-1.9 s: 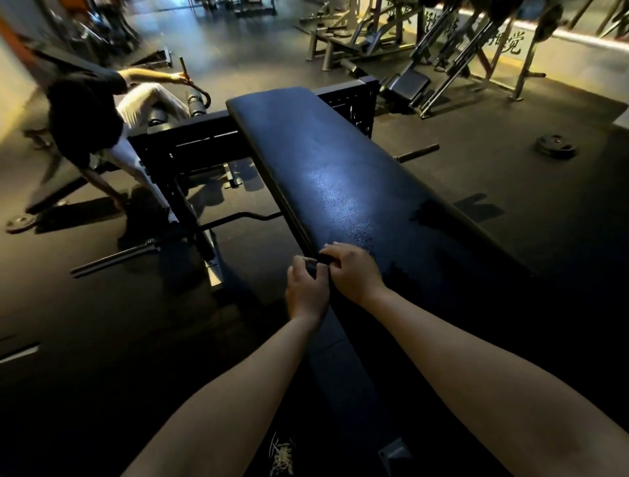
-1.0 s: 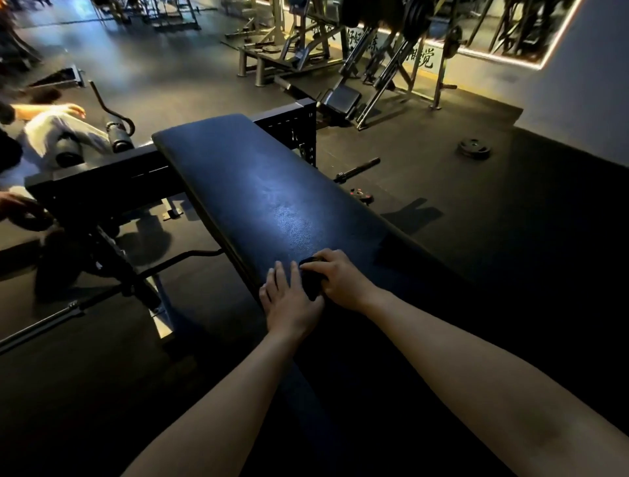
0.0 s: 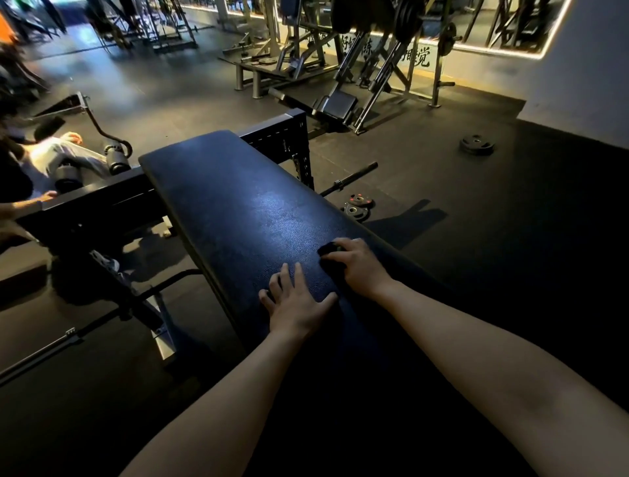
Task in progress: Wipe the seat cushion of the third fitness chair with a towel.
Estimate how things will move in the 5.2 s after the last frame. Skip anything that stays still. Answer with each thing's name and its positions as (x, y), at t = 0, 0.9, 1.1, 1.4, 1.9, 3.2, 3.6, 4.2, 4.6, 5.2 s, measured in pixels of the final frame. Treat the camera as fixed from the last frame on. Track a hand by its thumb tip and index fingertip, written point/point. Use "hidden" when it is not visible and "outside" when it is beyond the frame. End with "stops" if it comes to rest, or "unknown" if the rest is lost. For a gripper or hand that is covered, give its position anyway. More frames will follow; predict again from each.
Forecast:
small black towel with green trim: (332, 258) (380, 234) (344, 234) (301, 262) (382, 239) (394, 240) (357, 237) (371, 245) (427, 255) (312, 275)
left hand: (334, 289)/(295, 260) (337, 287)/(297, 254) (336, 288)/(287, 253) (328, 286)/(280, 254) (332, 287)/(311, 257) (331, 289)/(320, 263) (331, 290)/(321, 264) (335, 295)/(328, 270) (335, 296)/(327, 271) (281, 310)/(253, 287)
right hand: (338, 266)/(325, 260) (384, 242)/(371, 227) (352, 241)/(337, 229) (315, 268)/(295, 263) (390, 250)/(378, 236) (404, 250)/(391, 235) (343, 254)/(337, 241) (367, 260)/(355, 244) (416, 272)/(407, 261) (322, 287)/(299, 273)

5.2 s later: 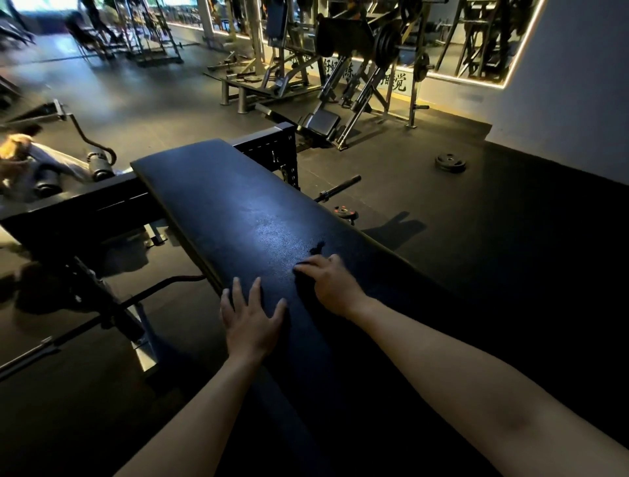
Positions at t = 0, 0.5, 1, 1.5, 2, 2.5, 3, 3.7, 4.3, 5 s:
small black towel with green trim: (310, 268) (329, 267) (324, 247) (252, 289) (233, 307) (210, 317) (200, 263) (200, 271) (206, 263) (234, 324)
left hand: (281, 300)/(254, 279) (279, 302)/(235, 282) (278, 303)/(233, 280) (269, 301)/(226, 283) (256, 329)/(236, 313) (210, 325)/(203, 315) (202, 270)/(203, 266) (201, 279)/(204, 273) (205, 269)/(201, 269) (236, 337)/(236, 337)
right hand: (320, 278)/(297, 266) (328, 275)/(320, 261) (319, 260)/(321, 248) (263, 291)/(241, 286) (239, 300)/(225, 300) (223, 287)/(224, 268) (229, 295)/(227, 281) (228, 296)/(227, 281) (230, 295)/(227, 282) (258, 317)/(254, 304)

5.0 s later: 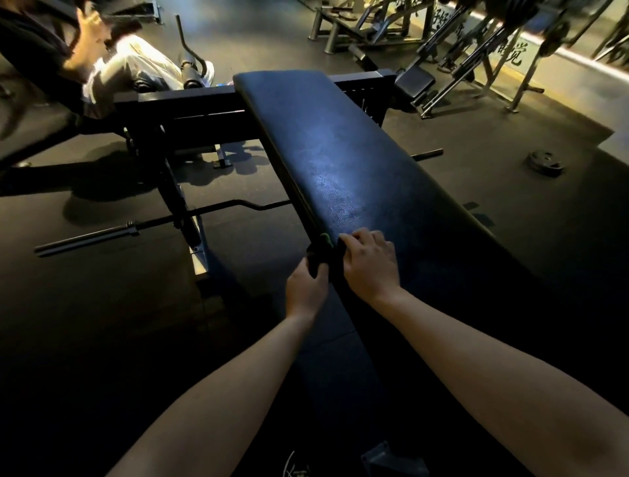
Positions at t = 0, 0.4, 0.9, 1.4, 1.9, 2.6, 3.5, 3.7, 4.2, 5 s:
small black towel with green trim: (320, 252) (302, 215) (321, 257) (318, 249) (339, 291) (419, 265) (400, 241) (349, 259) (383, 253) (323, 285)
left hand: (322, 264)/(318, 264) (307, 224)/(305, 216) (327, 265)/(319, 259) (321, 256)/(315, 252) (344, 305)/(338, 296) (386, 298)/(333, 267) (380, 298)/(332, 280) (381, 301)/(339, 280) (382, 303)/(337, 281) (319, 273)/(327, 274)
right hand: (348, 252)/(343, 240) (347, 255)/(343, 238) (347, 257)/(343, 246) (365, 276)/(359, 265) (370, 279)/(363, 273) (437, 266)/(428, 246) (413, 242)/(399, 229) (363, 252)/(344, 241) (394, 257)/(373, 247) (327, 309)/(319, 265)

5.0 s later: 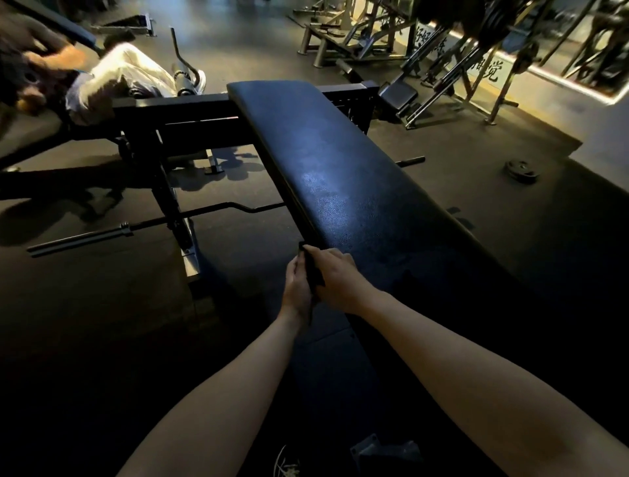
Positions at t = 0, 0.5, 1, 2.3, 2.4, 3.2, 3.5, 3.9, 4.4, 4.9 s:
small black towel with green trim: (311, 266) (312, 250) (329, 296) (406, 245) (433, 238) (476, 228) (409, 235) (437, 212) (403, 220) (352, 221)
left hand: (307, 255)/(315, 258) (322, 245)/(314, 249) (342, 291)/(339, 300) (385, 271)/(357, 248) (386, 271)/(361, 247) (453, 265)/(421, 240) (439, 268)/(403, 236) (448, 264)/(401, 236) (378, 264)/(340, 239) (362, 279)/(321, 261)
right hand: (315, 285)/(307, 248) (344, 270)/(342, 256) (348, 279)/(338, 263) (414, 254)/(397, 242) (441, 248)/(423, 233) (484, 239)/(470, 227) (419, 245)/(406, 240) (443, 219)/(427, 209) (414, 225)/(397, 214) (361, 227)/(346, 218)

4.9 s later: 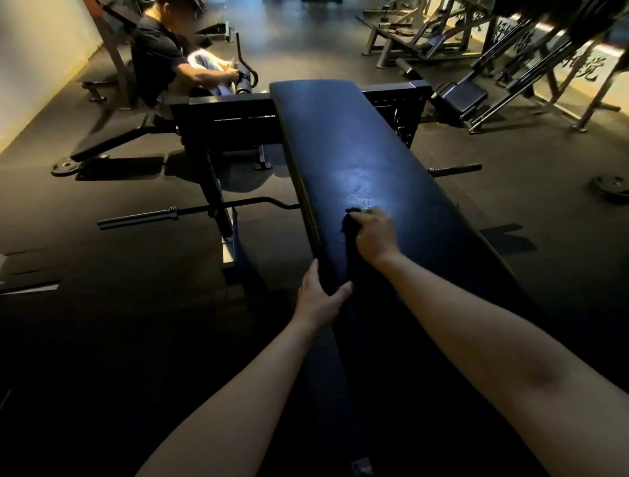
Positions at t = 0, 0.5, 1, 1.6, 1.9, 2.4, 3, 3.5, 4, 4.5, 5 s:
small black towel with green trim: (354, 223) (313, 242) (307, 272) (328, 255) (332, 278) (323, 253) (300, 288) (323, 323) (332, 286) (337, 344) (371, 297)
left hand: (352, 285)/(317, 262) (347, 291)/(326, 258) (327, 297)/(312, 258) (334, 260)/(331, 254) (332, 285)/(329, 286) (319, 258)/(314, 262) (306, 287)/(306, 288) (330, 326)/(330, 324) (330, 292)/(326, 288) (340, 360)/(341, 342) (359, 334)/(320, 266)
right hand: (362, 230)/(349, 220) (328, 245)/(314, 242) (301, 272)/(299, 249) (337, 298)/(340, 280) (337, 294)/(341, 292) (348, 295)/(341, 281) (353, 301)/(341, 282) (355, 307)/(344, 290) (371, 331)/(361, 317) (371, 329)/(369, 312) (374, 308)/(368, 289)

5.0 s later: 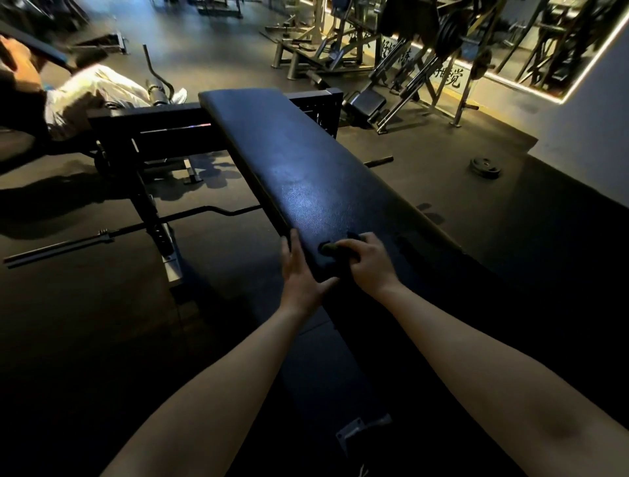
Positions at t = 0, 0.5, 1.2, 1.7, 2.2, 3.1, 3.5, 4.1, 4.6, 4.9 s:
small black towel with green trim: (340, 251) (317, 260) (327, 254) (366, 246) (344, 245) (413, 227) (429, 220) (457, 236) (397, 247) (445, 231)
left hand: (337, 281)/(295, 235) (336, 291)/(307, 269) (334, 286)/(302, 266) (343, 269)/(323, 242) (346, 255)/(330, 241) (419, 244)/(395, 223) (427, 245)/(408, 226) (427, 245)/(408, 226) (400, 261)/(374, 244) (382, 269)/(359, 250)
right hand: (344, 259)/(337, 245) (328, 261)/(319, 252) (332, 261)/(321, 256) (376, 251)/(366, 241) (350, 256)/(336, 243) (422, 234)/(407, 223) (438, 223)/(427, 213) (464, 240)/(453, 244) (400, 254)/(388, 252) (453, 234)/(444, 231)

